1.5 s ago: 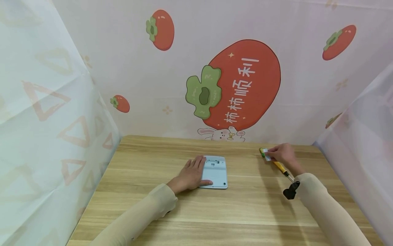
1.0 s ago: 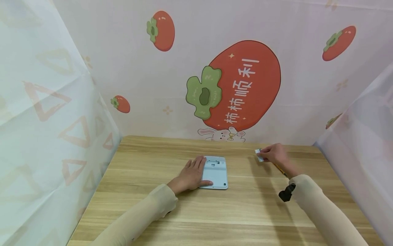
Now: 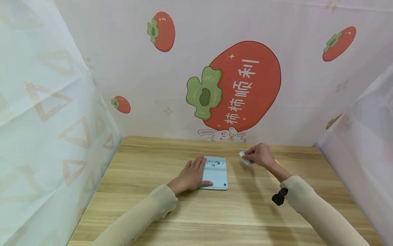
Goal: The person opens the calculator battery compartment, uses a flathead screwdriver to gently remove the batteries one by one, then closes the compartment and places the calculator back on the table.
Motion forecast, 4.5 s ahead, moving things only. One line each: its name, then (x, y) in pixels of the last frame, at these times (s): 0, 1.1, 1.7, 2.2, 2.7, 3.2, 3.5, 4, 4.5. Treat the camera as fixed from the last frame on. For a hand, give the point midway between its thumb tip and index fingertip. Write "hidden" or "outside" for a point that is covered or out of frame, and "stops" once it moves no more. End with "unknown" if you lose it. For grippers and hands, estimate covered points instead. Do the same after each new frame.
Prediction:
light blue battery cover: (244, 157) (233, 157) (226, 156) (220, 157) (215, 157) (212, 157) stops
right hand: (241, 157) (229, 157) (222, 156) (217, 157) (213, 157) (209, 157) stops

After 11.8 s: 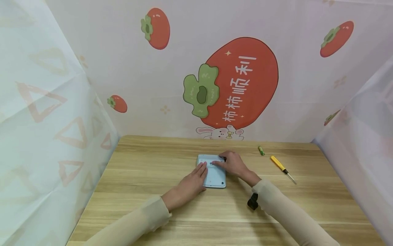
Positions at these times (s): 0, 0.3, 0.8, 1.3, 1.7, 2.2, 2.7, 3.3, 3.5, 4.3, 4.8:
light blue calculator: (211, 171) (211, 171) (210, 171) (209, 170) (208, 168) (207, 165) (209, 161) (210, 160) (210, 162) (213, 165) (214, 166)
left hand: (203, 180) (203, 179) (202, 176) (204, 177) (201, 174) (199, 171) (200, 167) (205, 167) (204, 168) stops
right hand: (213, 160) (213, 160) (215, 157) (218, 156) (216, 158) (215, 155) (216, 151) (216, 149) (215, 148) (212, 149) (208, 152)

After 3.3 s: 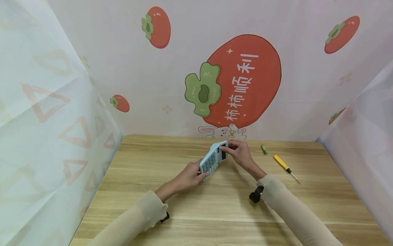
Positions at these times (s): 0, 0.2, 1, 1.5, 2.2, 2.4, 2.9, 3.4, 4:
light blue calculator: (212, 159) (212, 161) (214, 164) (216, 165) (215, 167) (215, 168) stops
left hand: (207, 166) (206, 167) (206, 169) (205, 169) (203, 172) (203, 173) (200, 175) stops
right hand: (218, 148) (217, 147) (214, 148) (210, 151) (205, 155) (203, 155) (200, 156) stops

